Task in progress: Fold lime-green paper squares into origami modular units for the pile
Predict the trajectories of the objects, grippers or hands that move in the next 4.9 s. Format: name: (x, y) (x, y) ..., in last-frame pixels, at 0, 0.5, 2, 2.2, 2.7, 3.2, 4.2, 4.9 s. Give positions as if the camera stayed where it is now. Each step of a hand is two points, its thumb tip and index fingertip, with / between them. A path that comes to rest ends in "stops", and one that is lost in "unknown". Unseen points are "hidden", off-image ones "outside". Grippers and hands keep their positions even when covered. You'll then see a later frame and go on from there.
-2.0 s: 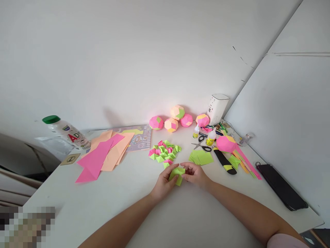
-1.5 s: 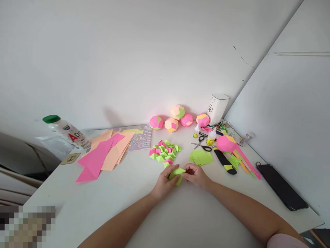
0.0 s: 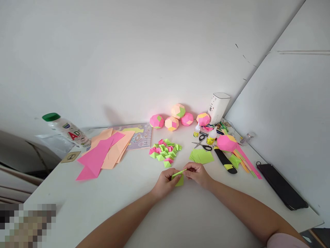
left hand: (181, 175)/(183, 178) (181, 174)/(181, 176) (181, 174)/(180, 176) (181, 174)/(180, 177) (180, 173)/(178, 176) (178, 172)/(177, 173) (178, 170)/(176, 174) (175, 166)/(176, 170)

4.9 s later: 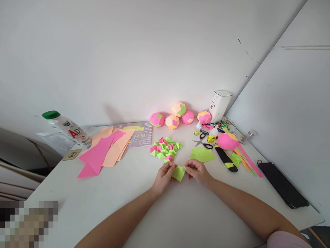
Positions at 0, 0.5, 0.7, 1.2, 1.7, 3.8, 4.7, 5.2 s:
lime-green paper square: (179, 173) (178, 173) (179, 175) (180, 175) (179, 177) (182, 180) (182, 179) (181, 176)
black phone: (283, 185) (283, 185) (283, 185) (283, 185) (283, 185) (261, 168) stops
left hand: (176, 165)/(176, 168) (180, 171)/(180, 165) (178, 167)/(180, 165) (179, 170)/(180, 164) (181, 174)/(182, 165) (180, 175)/(186, 172) (180, 175)/(186, 172) (182, 174)/(183, 166)
right hand: (185, 168)/(185, 167) (184, 169)/(183, 167) (184, 170)/(183, 167) (184, 169)/(183, 168) (183, 172)/(181, 169) (250, 161)/(259, 158) (252, 161)/(259, 156) (239, 156)/(241, 152)

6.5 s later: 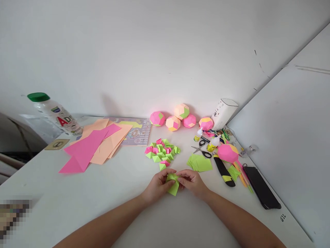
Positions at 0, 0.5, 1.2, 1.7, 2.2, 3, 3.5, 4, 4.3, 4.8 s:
left hand: (176, 181)/(176, 173) (177, 181)/(176, 173) (177, 182)/(176, 174) (177, 182)/(176, 174) (175, 179)/(175, 173) (176, 178)/(175, 180) (175, 178)/(176, 179) (174, 177)/(175, 180) stops
right hand: (178, 179)/(176, 176) (178, 179)/(175, 177) (178, 181)/(176, 178) (178, 181)/(176, 178) (179, 180)/(175, 176) (178, 180)/(175, 178) (178, 180)/(173, 179) (177, 180)/(172, 182) (176, 181)/(175, 184) (177, 181)/(176, 184)

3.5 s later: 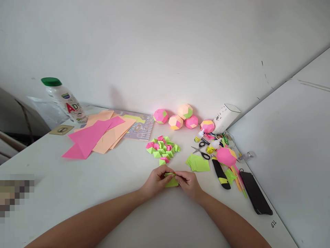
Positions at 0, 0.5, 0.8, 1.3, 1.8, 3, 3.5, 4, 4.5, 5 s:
lime-green paper square: (172, 181) (171, 183) (171, 182) (172, 183) (176, 185) (176, 173) (175, 177) (172, 176) (172, 174) (175, 173)
left hand: (174, 174)/(175, 175) (173, 174)/(174, 176) (173, 173)/(172, 176) (174, 175)/(173, 177) (176, 176)/(164, 181) (172, 168)/(175, 167) (175, 175)/(177, 169) (171, 166)/(171, 173) (171, 168)/(172, 175) (177, 178)/(176, 177)
right hand: (176, 177)/(171, 176) (175, 177)/(171, 178) (175, 178)/(173, 180) (175, 177)/(173, 180) (177, 177)/(178, 182) (182, 176)/(179, 177) (182, 180)/(174, 170) (179, 181)/(173, 172) (177, 180)/(172, 181) (178, 177)/(176, 178)

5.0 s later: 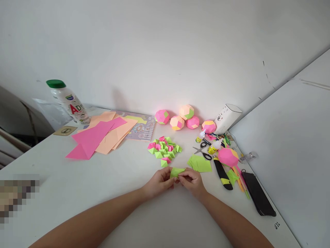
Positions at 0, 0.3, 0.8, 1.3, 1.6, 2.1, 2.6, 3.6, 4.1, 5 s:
right hand: (179, 177)/(178, 179) (179, 177)/(179, 179) (179, 177)/(179, 179) (180, 177)/(179, 179) (180, 176)/(182, 173) (179, 176)/(180, 180) (178, 176)/(178, 179) (178, 176)/(180, 179) (178, 180)/(179, 180) (181, 177)/(181, 176)

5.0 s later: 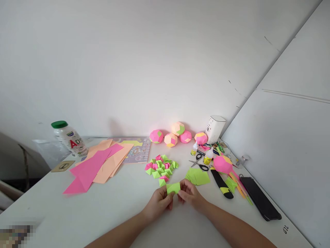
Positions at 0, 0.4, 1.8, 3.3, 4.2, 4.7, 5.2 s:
lime-green paper square: (173, 188) (175, 188) (175, 185) (172, 193) (173, 194) (173, 195) (174, 191)
left hand: (177, 191)/(174, 198) (177, 192)/(174, 197) (172, 188)/(173, 183) (174, 195)/(178, 186) (174, 194)/(178, 194) (175, 195)/(178, 192) (174, 192)/(175, 188)
right hand: (178, 192)/(179, 192) (177, 192)/(178, 195) (180, 193)/(177, 185) (176, 194)/(178, 197) (177, 192)/(177, 191) (177, 191)/(177, 192) (177, 190)/(176, 186)

